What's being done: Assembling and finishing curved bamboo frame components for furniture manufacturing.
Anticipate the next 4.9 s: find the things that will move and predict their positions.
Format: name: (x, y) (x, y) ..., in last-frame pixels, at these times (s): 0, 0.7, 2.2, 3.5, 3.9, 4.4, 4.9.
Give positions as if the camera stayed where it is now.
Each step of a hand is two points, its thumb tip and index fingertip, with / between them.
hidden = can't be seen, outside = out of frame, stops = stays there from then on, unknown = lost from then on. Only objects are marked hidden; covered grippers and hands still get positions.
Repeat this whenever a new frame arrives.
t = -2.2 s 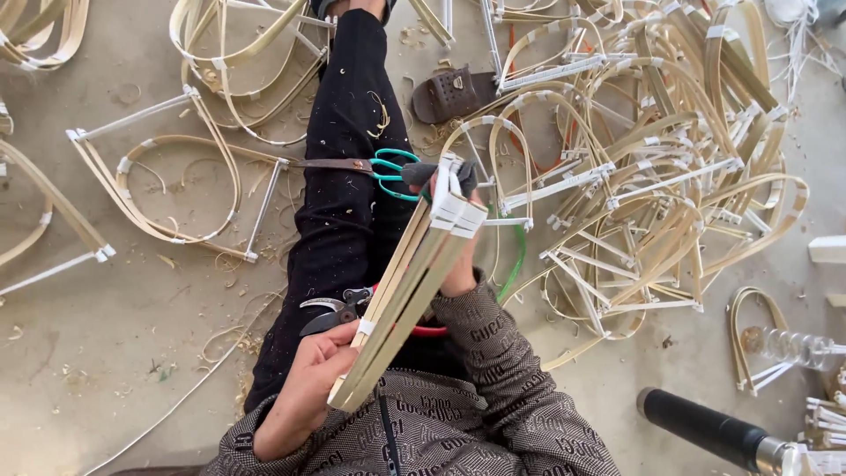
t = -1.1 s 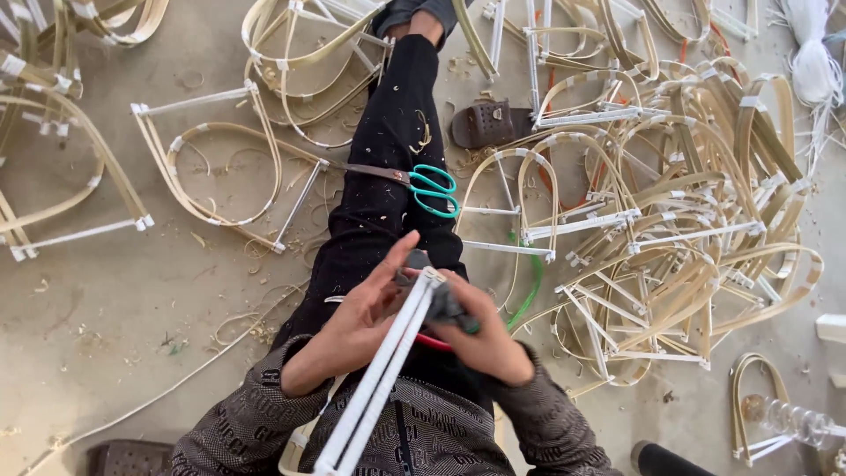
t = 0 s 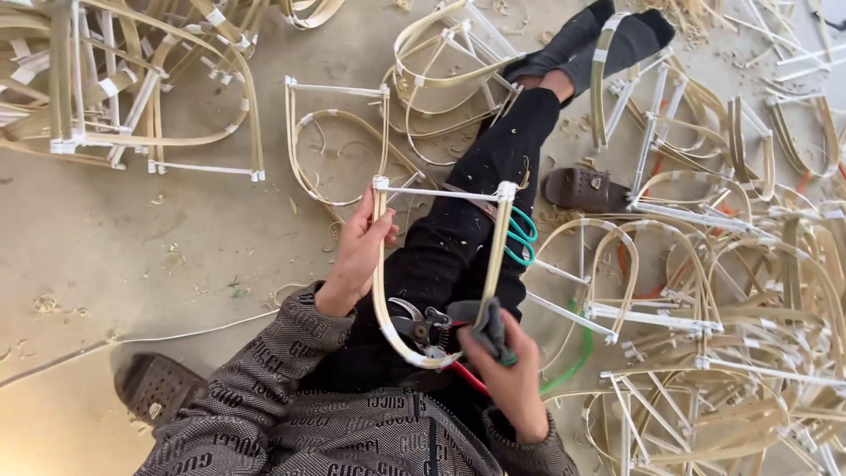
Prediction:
grey sanding cloth: (486, 328) (584, 322) (511, 273) (515, 290) (444, 272) (454, 284) (463, 281)
U-shaped bamboo frame with white crossbar: (337, 139) (334, 131) (521, 302) (422, 191) (492, 275) (477, 236) (498, 281)
left hand: (386, 216)/(377, 184) (303, 194)/(312, 186) (437, 331)/(453, 317) (327, 262)/(361, 253) (401, 380)/(416, 358) (363, 321)/(375, 310) (386, 343)/(402, 316)
right hand: (460, 338)/(465, 320) (587, 316)/(577, 294) (490, 269)/(496, 259) (516, 286)/(498, 262) (426, 295)/(425, 264) (443, 282)/(433, 278) (420, 305)/(428, 282)

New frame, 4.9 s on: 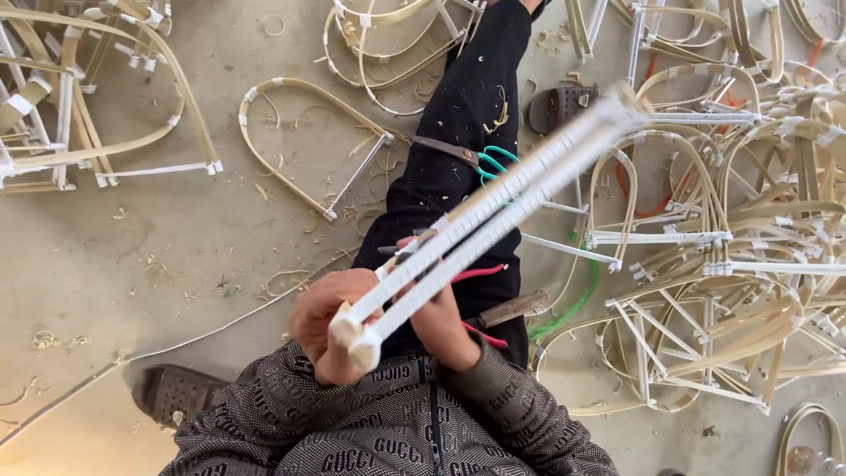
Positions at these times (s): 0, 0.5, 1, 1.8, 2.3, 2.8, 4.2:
grey sanding cloth: (436, 242) (449, 236) (458, 227) (575, 210) (559, 208) (535, 242) (448, 217)
U-shaped bamboo frame with white crossbar: (463, 238) (490, 232) (482, 218) (481, 255) (446, 251) (410, 307) (550, 239)
left hand: (346, 327)/(361, 296) (411, 332)/(418, 320) (427, 315)/(442, 298) (436, 312)/(452, 286) (404, 326)/(426, 303) (366, 331)/(389, 306) (313, 202)/(310, 169)
right hand: (395, 275)/(400, 249) (425, 246)/(436, 228) (435, 242)/(446, 219) (526, 188)/(542, 170) (523, 196)/(522, 193) (489, 235)/(485, 212) (623, 259)/(624, 239)

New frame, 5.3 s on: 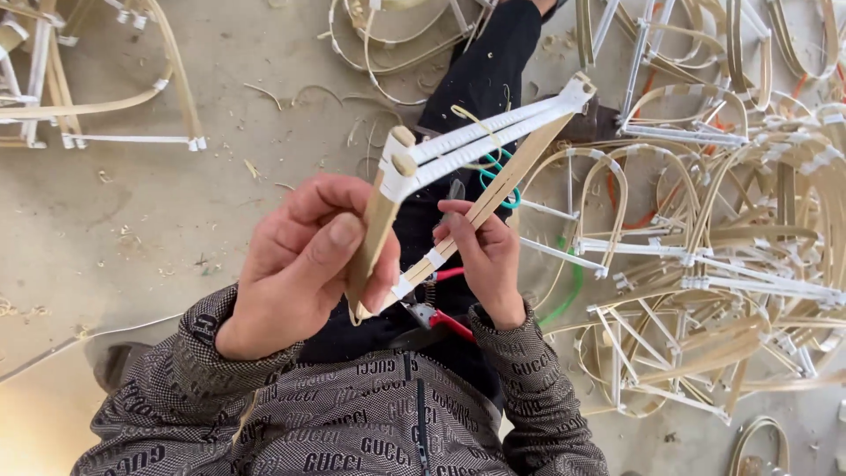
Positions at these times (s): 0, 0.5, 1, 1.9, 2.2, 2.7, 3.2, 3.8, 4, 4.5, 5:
grey sanding cloth: (453, 201) (453, 201) (453, 201) (453, 201) (453, 201) (453, 201) (476, 223) (384, 314) (367, 379) (366, 317) (515, 242)
U-shaped bamboo frame with white crossbar: (449, 192) (424, 182) (472, 200) (313, 276) (338, 325) (330, 288) (435, 325) (480, 350) (481, 346) (485, 337) (388, 164)
left hand: (337, 228)/(374, 205) (342, 180)/(341, 131) (383, 267)/(399, 231) (383, 204)/(400, 178) (417, 254)/(427, 197) (374, 216)/(391, 206) (400, 241)/(416, 199) (396, 224)/(437, 214) (401, 230)/(438, 214) (388, 220)/(428, 206) (269, 170)/(257, 132)
right hand: (456, 218)/(444, 203) (458, 295)/(469, 268) (502, 318)/(496, 311) (474, 303)/(471, 281) (436, 250)/(437, 233) (547, 241)/(611, 188) (479, 261)/(494, 230) (413, 335)/(407, 317) (410, 391)/(398, 374) (401, 338)/(396, 320) (542, 254)/(530, 218)

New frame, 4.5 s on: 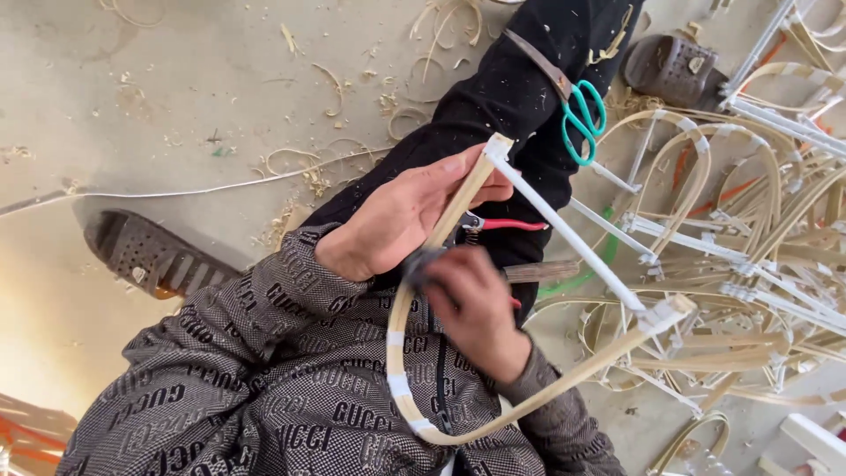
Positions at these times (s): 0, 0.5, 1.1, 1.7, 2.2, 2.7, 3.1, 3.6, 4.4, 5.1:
grey sanding cloth: (423, 268) (659, 231) (569, 199) (585, 210) (603, 215) (589, 205) (575, 197) (605, 210) (757, 180) (783, 262)
U-shaped bamboo frame with white crossbar: (509, 304) (466, 84) (623, 237) (611, 315) (618, 287) (573, 219) (588, 175) (640, 168) (587, 222) (531, 119)
left hand: (457, 156)/(501, 151) (337, 54)/outside (525, 342)/(567, 301) (515, 397)/(520, 363) (519, 364)/(519, 336) (503, 307)/(499, 294) (506, 276)/(510, 261) (503, 256)/(510, 258) (486, 293)/(485, 293) (409, 115)/(425, 50)
right hand: (429, 288)/(430, 269) (619, 240)/(614, 194) (479, 196)/(502, 164) (491, 197)/(493, 199) (518, 193)/(510, 189) (506, 187)/(502, 189) (501, 193)/(503, 179) (520, 190)/(514, 181) (627, 154)/(625, 146) (605, 190)/(603, 183)

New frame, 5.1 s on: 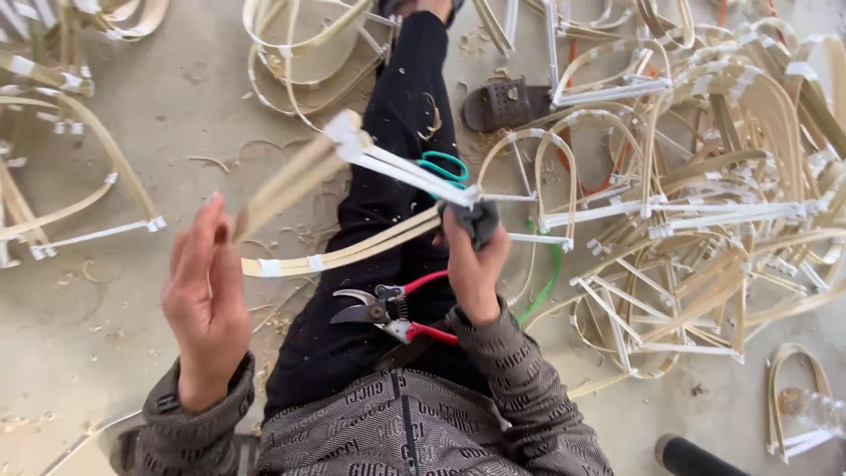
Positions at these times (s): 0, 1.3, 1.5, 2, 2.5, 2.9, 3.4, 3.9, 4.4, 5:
grey sanding cloth: (473, 219) (704, 257) (598, 250) (412, 234) (401, 233) (395, 263) (426, 228) (475, 155) (472, 173) (471, 227)
U-shaped bamboo frame with white crossbar: (73, 172) (73, 172) (55, 197) (287, 299) (442, 210) (358, 214) (390, 225) (409, 236) (423, 259) (332, 190)
left hand: (241, 252)/(229, 211) (158, 237)/(100, 218) (188, 221)/(143, 180) (167, 192)/(257, 194) (367, 292)/(383, 272) (366, 299)/(371, 284) (363, 311)/(375, 297) (374, 334)/(386, 316) (371, 333)/(385, 315) (211, 224)/(270, 232)
right hand: (448, 215)/(446, 211) (729, 248)/(717, 225) (604, 240)/(591, 226) (401, 239)/(394, 184) (381, 242)/(377, 228) (383, 276)/(382, 236) (401, 242)/(396, 222) (450, 164)/(451, 161) (430, 197)/(436, 182) (454, 227)/(443, 221)

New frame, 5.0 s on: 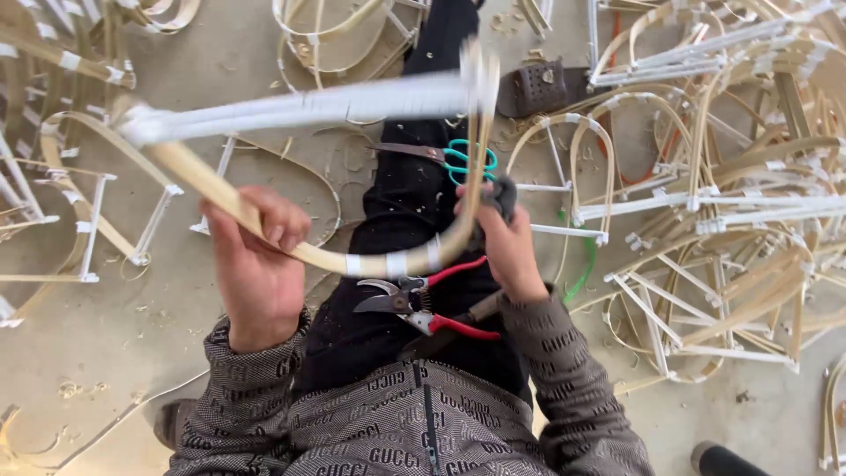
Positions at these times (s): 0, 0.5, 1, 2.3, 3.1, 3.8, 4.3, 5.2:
grey sanding cloth: (494, 205) (406, 227) (391, 211) (402, 220) (429, 171) (528, 135) (502, 161) (446, 219)
U-shaped bamboo frame with white crossbar: (337, 172) (451, 257) (410, 233) (439, 198) (447, 178) (443, 203) (396, 211) (270, 328)
left hand: (220, 208)/(280, 215) (377, 344)/(382, 324) (378, 351)/(372, 324) (382, 315)/(389, 313) (385, 302)/(395, 309) (368, 311)/(382, 319) (321, 284)/(321, 265) (289, 235)/(297, 205)
right hand: (476, 205)/(465, 199) (384, 236)/(393, 217) (378, 224)/(385, 209) (401, 226)/(403, 208) (426, 178)/(438, 161) (489, 139)/(489, 130) (480, 151)/(480, 139) (429, 295)/(416, 249)

